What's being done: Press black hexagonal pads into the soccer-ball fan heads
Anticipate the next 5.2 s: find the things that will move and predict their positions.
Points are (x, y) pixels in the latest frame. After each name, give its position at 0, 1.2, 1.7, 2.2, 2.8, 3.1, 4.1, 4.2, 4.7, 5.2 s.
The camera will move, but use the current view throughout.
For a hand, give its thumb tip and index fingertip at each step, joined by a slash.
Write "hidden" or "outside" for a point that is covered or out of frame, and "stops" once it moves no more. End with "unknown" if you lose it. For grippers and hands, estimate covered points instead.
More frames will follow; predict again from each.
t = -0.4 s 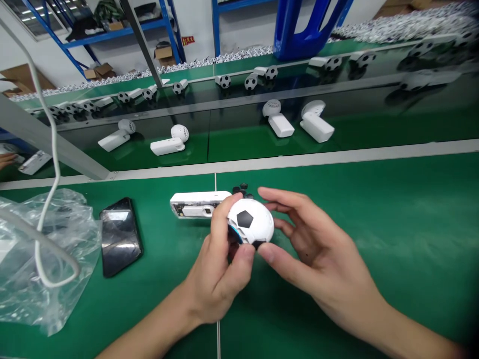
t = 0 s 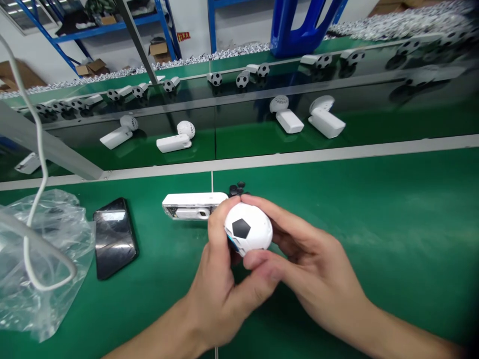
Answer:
white folding soccer-ball fan: (228, 219) (215, 235) (238, 232) (246, 235) (243, 239) (181, 228) (222, 253) (230, 254) (248, 261) (250, 267)
small black plastic pad: hidden (200, 204) (230, 224) (240, 226) (237, 231) hidden hidden hidden hidden hidden
small black plastic pad: hidden (258, 237) (264, 254) (258, 254) (191, 205) (153, 177) (209, 200) (214, 203) (238, 215) (250, 220)
small black plastic pad: hidden hidden hidden hidden hidden hidden (251, 243) (258, 234) (261, 241) (255, 245)
left hand: (272, 265)/(246, 200) (221, 208)/(209, 198) (247, 241)/(240, 200) (252, 253)/(251, 207) (275, 267)/(254, 209) (177, 185)/(187, 180) (226, 209)/(208, 183) (224, 216)/(211, 187) (243, 233)/(235, 192) (254, 242)/(252, 200)
right hand: (243, 254)/(241, 202) (261, 227)/(262, 236) (281, 258)/(263, 268) (252, 262)/(247, 195) (241, 254)/(238, 198) (242, 236)/(232, 234) (261, 235)/(253, 249) (270, 239)/(258, 244) (272, 248)/(252, 253) (255, 244)/(256, 226)

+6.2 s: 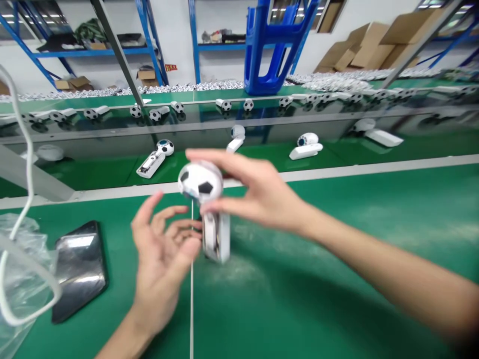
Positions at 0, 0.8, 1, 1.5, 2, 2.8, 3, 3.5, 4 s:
white folding soccer-ball fan: (208, 204) (305, 151) stops
white folding soccer-ball fan: (237, 140) (250, 143) (235, 185) (173, 213) (172, 211) (197, 226) (199, 240) (222, 264) (202, 289)
small black plastic pad: hidden hidden hidden hidden (235, 227) (227, 251) hidden hidden hidden
left hand: (194, 232)/(163, 195) (198, 231)/(202, 217) (222, 247)/(187, 198) (174, 221)/(184, 217) (184, 219)/(192, 224) (221, 247)/(219, 233) (225, 255)/(222, 245) (238, 271)/(226, 250) unknown
right hand: (202, 208)/(184, 159) (245, 148)/(246, 138) (236, 159)/(240, 154) (228, 230)/(219, 228) (241, 225)/(234, 229) (225, 252)/(233, 250) (216, 263)/(225, 261) (221, 274)/(229, 247) (212, 272)/(200, 237)

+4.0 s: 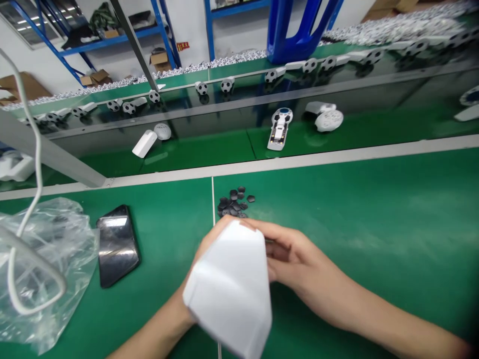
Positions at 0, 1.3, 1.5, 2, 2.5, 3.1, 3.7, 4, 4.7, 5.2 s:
white folding soccer-ball fan: (232, 279) (201, 200) (201, 208) (205, 211) (201, 212) (206, 212) (217, 218) (207, 238) (202, 214) (204, 217)
small black plastic pad: hidden (271, 216) (266, 220) (265, 238) (265, 248) (252, 247) (253, 256) (234, 234) (203, 200) (212, 206)
small black plastic pad: hidden hidden hidden hidden hidden hidden hidden hidden (249, 210) (260, 207)
right hand: (241, 262)/(225, 223) (273, 214)/(271, 218) (275, 223)/(267, 228) (273, 242)/(260, 249) (265, 251)/(251, 239) (256, 250)/(255, 249) (244, 265)/(231, 213) (239, 274)/(230, 221) (252, 212)/(245, 209) (271, 214)/(256, 215)

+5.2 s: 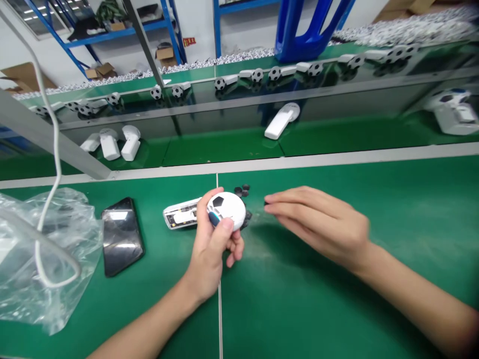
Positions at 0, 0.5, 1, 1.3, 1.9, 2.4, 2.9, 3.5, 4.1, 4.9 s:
white folding soccer-ball fan: (210, 212) (218, 218) (219, 220) (220, 221) (229, 233) (208, 217) (225, 208) (226, 230) (237, 227) (249, 236)
small black plastic pad: (218, 201) (230, 218) (238, 220) (240, 222) (243, 246) (208, 206) (211, 196) hidden hidden hidden
small black plastic pad: (266, 204) (278, 241) (254, 243) (256, 241) (241, 231) (229, 223) (228, 207) (217, 207) (230, 221) (244, 229)
small black plastic pad: hidden hidden hidden hidden hidden hidden hidden (262, 197) (270, 249) (262, 252)
left hand: (232, 213)/(219, 193) (241, 236)/(230, 198) (245, 238)/(235, 199) (249, 240)/(238, 201) (273, 272)/(247, 217) (252, 233)/(216, 194) (238, 219)/(219, 197) (235, 218)/(228, 204) (245, 244)/(235, 195) (257, 252)/(255, 209)
right hand: (277, 212)/(263, 212) (276, 253)/(270, 248) (254, 245)/(259, 243) (256, 244)/(265, 240) (247, 271)/(246, 213) (253, 208)/(238, 190) (259, 205)/(256, 209) (266, 198)/(258, 200) (288, 255)/(272, 263) (248, 262)/(245, 202)

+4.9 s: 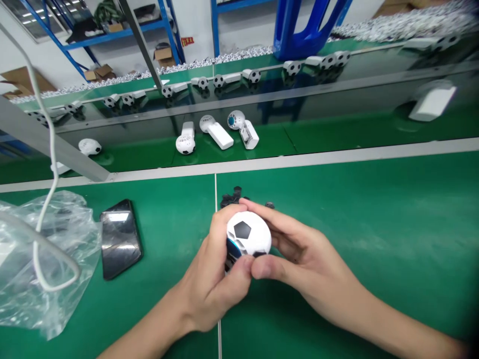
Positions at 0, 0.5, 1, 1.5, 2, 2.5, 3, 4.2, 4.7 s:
white folding soccer-ball fan: (247, 237) (264, 238) (234, 255) (235, 266) (238, 264) (250, 270) (250, 265) (303, 115) (303, 115)
white folding soccer-ball fan: (216, 132) (216, 132) (216, 132) (216, 132) (216, 132) (216, 132) (216, 132) (326, 112) (265, 235)
small black plastic pad: (242, 230) (241, 251) hidden hidden hidden hidden hidden hidden hidden
small black plastic pad: (260, 254) (238, 227) (223, 208) (239, 213) (247, 219) (258, 224) (257, 227) hidden hidden
small black plastic pad: (269, 205) (269, 205) (263, 205) (261, 242) (253, 243) (261, 251) hidden hidden hidden
left hand: (255, 254)/(253, 209) (279, 283)/(258, 218) (237, 215)/(228, 202) (239, 230)/(230, 195) (247, 236)/(233, 194) (257, 240)/(251, 205) (274, 258)/(252, 210) (238, 228)/(248, 227) (235, 230)/(238, 195)
right hand: (246, 265)/(242, 203) (243, 272)/(245, 206) (271, 205)/(260, 208) (277, 255)/(252, 256) (256, 247)/(258, 235) (248, 266)/(243, 198) (245, 250)/(239, 200) (320, 109)/(325, 100) (314, 205)/(278, 218)

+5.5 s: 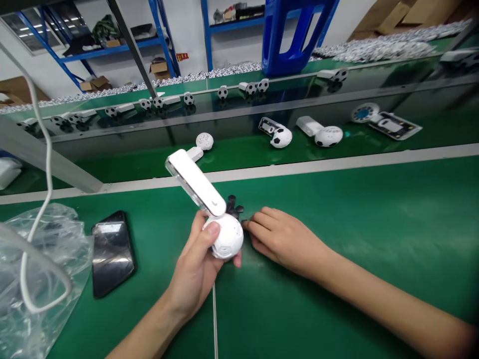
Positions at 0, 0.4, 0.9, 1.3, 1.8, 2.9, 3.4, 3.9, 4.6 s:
white folding soccer-ball fan: (210, 204) (209, 205) (221, 209) (230, 212) (228, 210) (268, 221) (287, 275) (183, 194) (207, 205)
small black plastic pad: (244, 223) (245, 223) (264, 243) (262, 242) (268, 244) (252, 252) (218, 227) (190, 205) (221, 222)
left hand: (219, 217)/(225, 213) (223, 219)/(227, 212) (235, 236)/(236, 213) (244, 242)/(246, 215) (242, 240)/(243, 214) (254, 254)/(255, 222) (276, 270)/(266, 240) (205, 207)/(208, 205) (239, 239)/(232, 218)
right hand: (250, 232)/(247, 233) (253, 225)/(246, 229) (280, 253)/(265, 241) (274, 242)/(258, 250) (277, 249)/(263, 247) (246, 258)/(238, 220) (239, 252)/(215, 229) (247, 238)/(238, 235) (241, 244)/(243, 239)

